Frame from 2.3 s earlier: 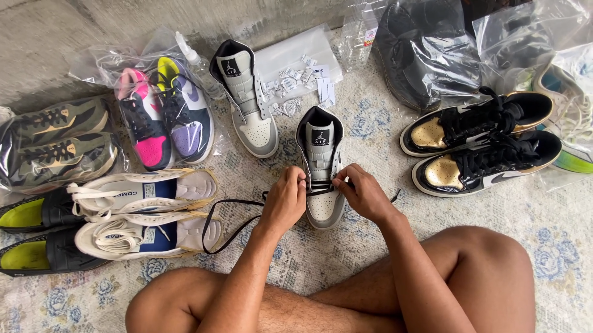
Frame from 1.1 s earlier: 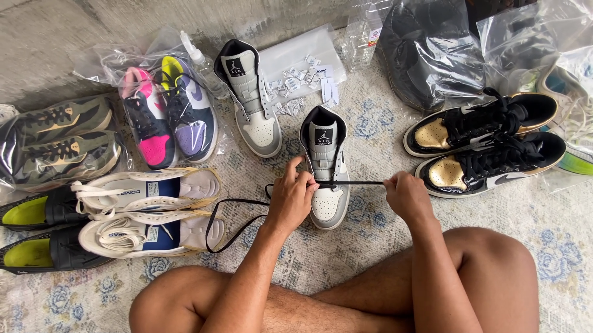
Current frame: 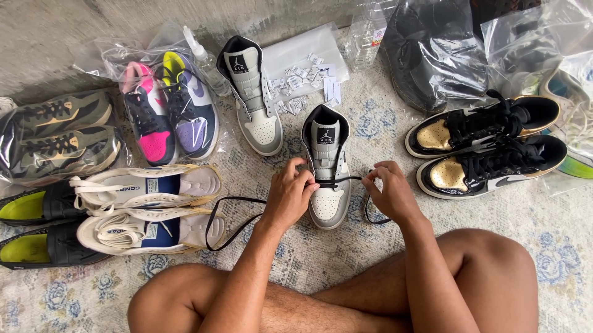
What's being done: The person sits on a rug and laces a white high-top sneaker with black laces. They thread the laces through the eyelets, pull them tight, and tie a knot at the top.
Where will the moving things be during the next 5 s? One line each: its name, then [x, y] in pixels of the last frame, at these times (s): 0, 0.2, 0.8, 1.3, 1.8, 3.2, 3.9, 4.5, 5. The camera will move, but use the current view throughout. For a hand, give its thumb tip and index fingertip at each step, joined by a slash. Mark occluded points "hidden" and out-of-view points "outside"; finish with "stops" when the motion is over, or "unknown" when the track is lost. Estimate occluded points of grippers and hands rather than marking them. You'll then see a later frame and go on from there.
left hand: [317, 187]/[309, 185] [317, 187]/[309, 186] [317, 186]/[310, 186] [317, 186]/[310, 185] [314, 186]/[309, 185] [311, 179]/[307, 182] [311, 179]/[308, 182] [308, 180]/[311, 175] [312, 186]/[316, 171]
right hand: [365, 183]/[369, 182] [354, 191]/[355, 170] [350, 185]/[352, 180] [364, 170]/[364, 178] [348, 175]/[351, 168] [379, 192]/[394, 196] [349, 180]/[354, 182] [363, 181]/[369, 185] [338, 179]/[350, 167]

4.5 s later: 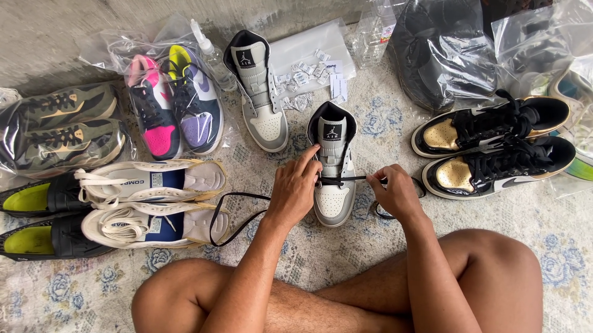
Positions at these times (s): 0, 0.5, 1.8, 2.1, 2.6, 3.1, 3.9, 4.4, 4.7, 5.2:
left hand: [314, 178]/[318, 173] [318, 184]/[323, 168] [322, 185]/[324, 168] [325, 180]/[324, 168] [323, 181]/[321, 175] [327, 189]/[324, 186] [330, 184]/[326, 172] [333, 186]/[322, 151] [331, 184]/[319, 148] [332, 185]/[318, 146]
right hand: [368, 179]/[375, 184] [344, 177]/[357, 165] [347, 181]/[351, 183] [345, 180]/[349, 182] stops

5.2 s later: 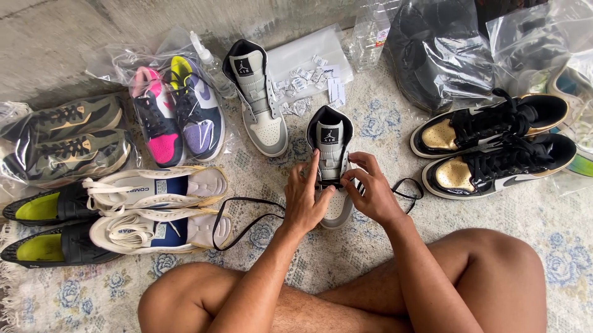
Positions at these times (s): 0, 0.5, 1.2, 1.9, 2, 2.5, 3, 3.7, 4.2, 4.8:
black shoelace: [331, 184] [334, 185] [331, 184] [331, 185] [330, 185] [331, 185] [330, 186] [322, 220] [278, 283] [299, 194]
left hand: [330, 187]/[315, 150] [328, 182]/[318, 152] [320, 185]/[310, 183] [314, 186]/[310, 193] [314, 186]/[310, 194] [312, 187]/[308, 191] [312, 196]/[311, 201] [351, 231]/[347, 229] [358, 242]/[357, 250] [368, 258]/[373, 255]
right hand: [341, 183]/[346, 182] [347, 180]/[349, 182] [346, 183]/[349, 185] [349, 180]/[351, 183] [348, 180]/[350, 183] [351, 182]/[352, 185] [344, 190]/[352, 196] [299, 186]/[306, 202] [194, 201]/[199, 193] [334, 197]/[337, 190]

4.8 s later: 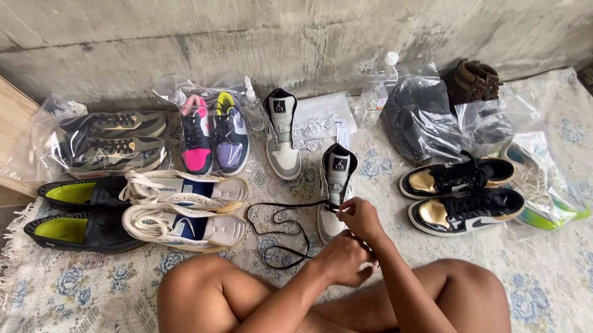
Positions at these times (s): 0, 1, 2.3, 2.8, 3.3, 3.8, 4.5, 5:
black shoelace: [310, 208] [334, 206] [332, 206] [330, 209] [328, 208] [330, 208] [337, 210] [316, 195]
left hand: [366, 265]/[369, 264] [324, 208]/[322, 209] [322, 208]/[322, 210] [317, 212]/[318, 212] [309, 208]/[307, 210] [301, 207]/[296, 212] [337, 205]/[333, 190] [283, 194]/[281, 203]
right hand: [337, 217]/[340, 212] [344, 207]/[343, 204] [342, 206]/[343, 207] [343, 207]/[344, 207] [346, 212]/[349, 214] [371, 223]/[374, 230] [353, 213]/[357, 223] [368, 190]/[362, 205]

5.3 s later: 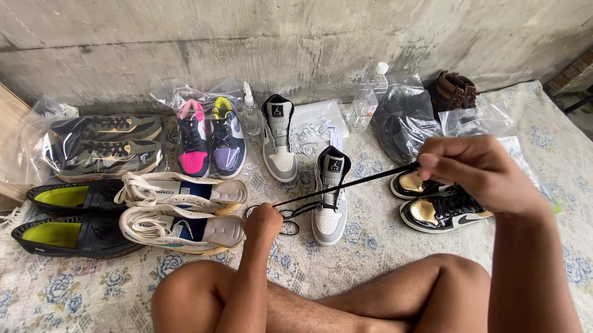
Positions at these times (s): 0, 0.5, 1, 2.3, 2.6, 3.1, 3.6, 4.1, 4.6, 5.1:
black shoelace: [320, 193] [333, 198] [336, 209] [307, 208] [310, 215] [299, 210] [295, 211] [295, 213] [330, 222] [315, 229]
left hand: [274, 210]/[272, 216] [263, 226]/[265, 230] [277, 219]/[272, 192] [226, 215]/[217, 239] [249, 236]/[245, 248] [350, 225]/[349, 216] [339, 214]/[340, 223] [344, 220]/[340, 231] [330, 225]/[326, 234] [264, 246]/[257, 256]
right hand: [422, 163]/[423, 184] [574, 129]/[561, 155] [458, 132]/[446, 152] [400, 187]/[403, 195] [397, 180]/[402, 189] [352, 220]/[353, 219] [351, 229]/[351, 212] [340, 225]/[340, 220] [373, 206]/[370, 211] [387, 204]/[383, 211]

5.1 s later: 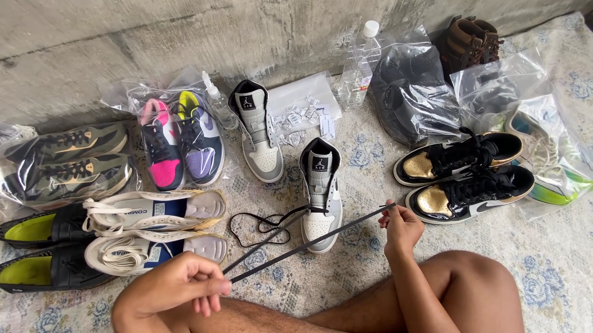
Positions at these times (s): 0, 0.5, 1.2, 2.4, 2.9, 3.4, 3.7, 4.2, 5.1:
black shoelace: [301, 247] [300, 249] [301, 244] [272, 226] [271, 228] [271, 229] [271, 230] [271, 230] [317, 211]
left hand: [233, 287]/[227, 300] [254, 277]/[240, 299] [286, 241]/[280, 234] [324, 209]/[327, 202] [325, 209]/[328, 204] [327, 210]/[331, 208] [324, 210]/[329, 209] [321, 206]/[328, 206] [310, 205]/[317, 201]
right hand: [389, 200]/[385, 208] [403, 200]/[400, 200] [362, 201]/[365, 199] [334, 209]/[336, 206] [334, 205]/[337, 205] [333, 205]/[336, 208] [330, 203]/[335, 208] [329, 206]/[341, 197] [329, 207]/[345, 195]

